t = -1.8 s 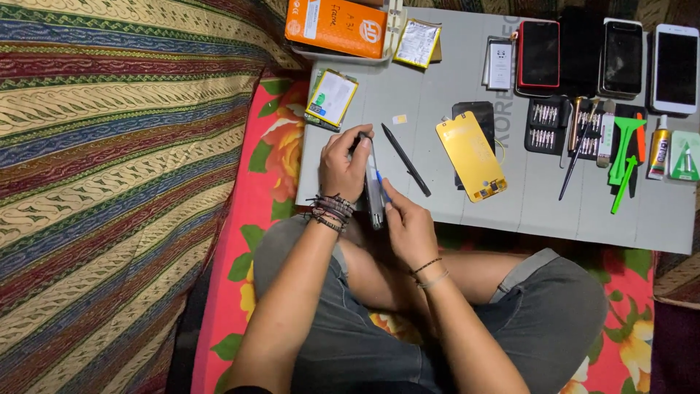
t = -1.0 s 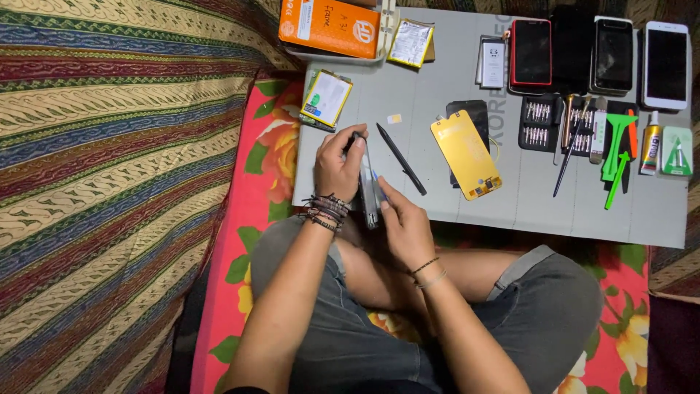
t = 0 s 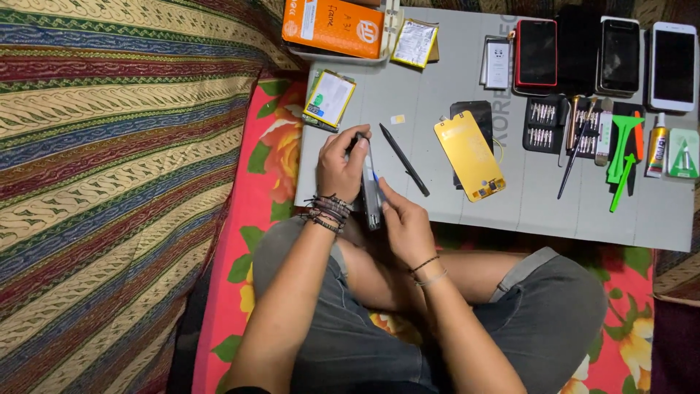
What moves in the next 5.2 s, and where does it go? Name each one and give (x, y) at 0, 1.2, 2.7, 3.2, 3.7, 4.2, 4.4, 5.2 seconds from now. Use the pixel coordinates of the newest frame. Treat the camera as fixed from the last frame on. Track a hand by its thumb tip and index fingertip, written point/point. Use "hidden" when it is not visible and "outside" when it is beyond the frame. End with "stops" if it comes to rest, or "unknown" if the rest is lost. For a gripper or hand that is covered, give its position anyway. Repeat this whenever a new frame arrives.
blue plastic pry tool: (377, 181) (372, 188) (374, 186) (380, 174) (371, 180) (373, 175) (377, 168) (374, 149)
right hand: (389, 209)/(382, 180) (390, 220)/(376, 191) (399, 221)/(384, 192) (400, 212)/(387, 180) (391, 212)/(378, 182) (394, 208)/(380, 177) (396, 204)/(384, 171) (396, 185)/(382, 152)

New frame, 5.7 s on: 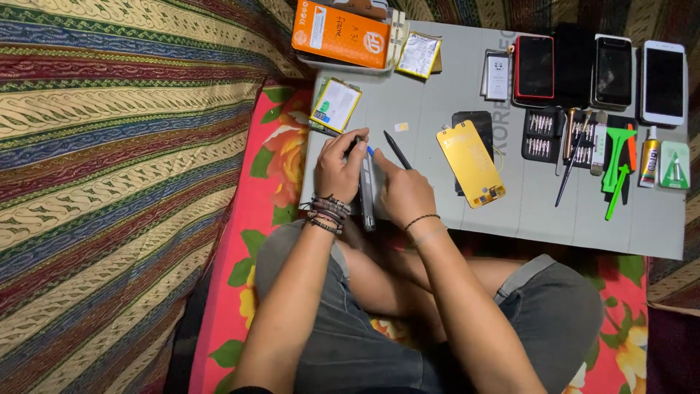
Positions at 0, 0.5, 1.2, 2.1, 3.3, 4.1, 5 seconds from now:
blue plastic pry tool: (371, 151) (370, 152) (375, 153) (385, 204) (378, 214) (389, 224) (393, 224)
right hand: (393, 182)/(380, 153) (388, 181)/(377, 153) (397, 183)/(384, 157) (402, 219)/(386, 200) (397, 248)/(383, 219) (412, 258)/(395, 230) (418, 256)/(401, 229)

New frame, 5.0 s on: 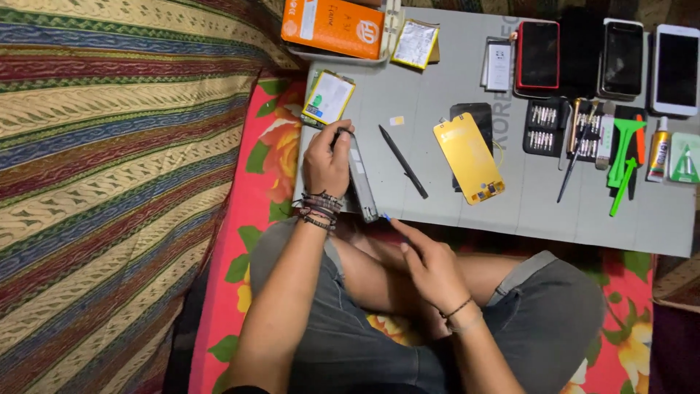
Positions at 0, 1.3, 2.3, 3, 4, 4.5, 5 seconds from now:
blue plastic pry tool: (387, 218) (380, 204) (371, 174) (374, 176) (367, 176) stops
right hand: (412, 250)/(395, 223) (399, 223)/(382, 204) (394, 207)/(381, 180) (389, 207)/(379, 179) (395, 208)/(376, 179) (382, 206)/(366, 178) (389, 213)/(372, 181)

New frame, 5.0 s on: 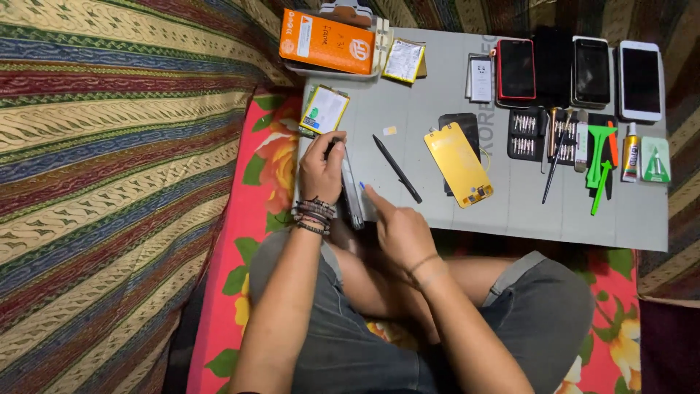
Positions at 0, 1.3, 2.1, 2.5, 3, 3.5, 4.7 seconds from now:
blue plastic pry tool: (362, 186) (363, 211) (368, 206) (363, 213) (374, 209) (367, 221) (382, 241)
right hand: (388, 219)/(370, 188) (389, 243)/(370, 214) (392, 241)/(375, 210) (389, 245)/(371, 215) (398, 243)/(382, 212) (393, 251)/(375, 224) (395, 262)/(381, 234)

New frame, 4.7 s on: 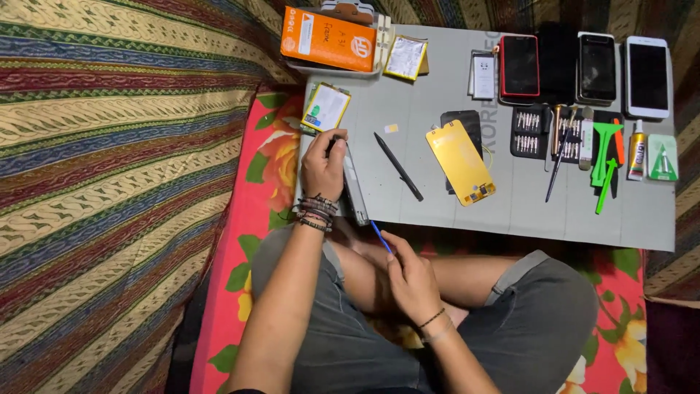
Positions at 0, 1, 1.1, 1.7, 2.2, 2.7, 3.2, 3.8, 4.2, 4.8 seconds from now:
gray and black phone frame: (353, 183) (351, 182) (351, 183) (352, 182) (352, 182) (351, 182) (346, 171) (357, 180) stops
blue plastic pry tool: (382, 239) (381, 230) (380, 232) (376, 227) (369, 213) (383, 225) (400, 210) (370, 183) (377, 196) (373, 192)
left hand: (339, 138)/(346, 132) (336, 138)/(343, 134) (336, 139)/(343, 134) (336, 139)/(343, 134) (336, 139)/(343, 134) (333, 139)/(340, 134) (320, 145)/(323, 127) (338, 161)/(342, 141) (340, 162)/(346, 140) (341, 154)/(340, 131)
right hand: (394, 260)/(381, 232) (394, 248)/(379, 230) (395, 249)/(379, 232) (397, 251)/(384, 233) (389, 244)/(377, 220) (405, 261)/(391, 234) (407, 232)/(401, 204) (392, 218)/(376, 191) (394, 225)/(383, 201) (388, 227)/(377, 199)

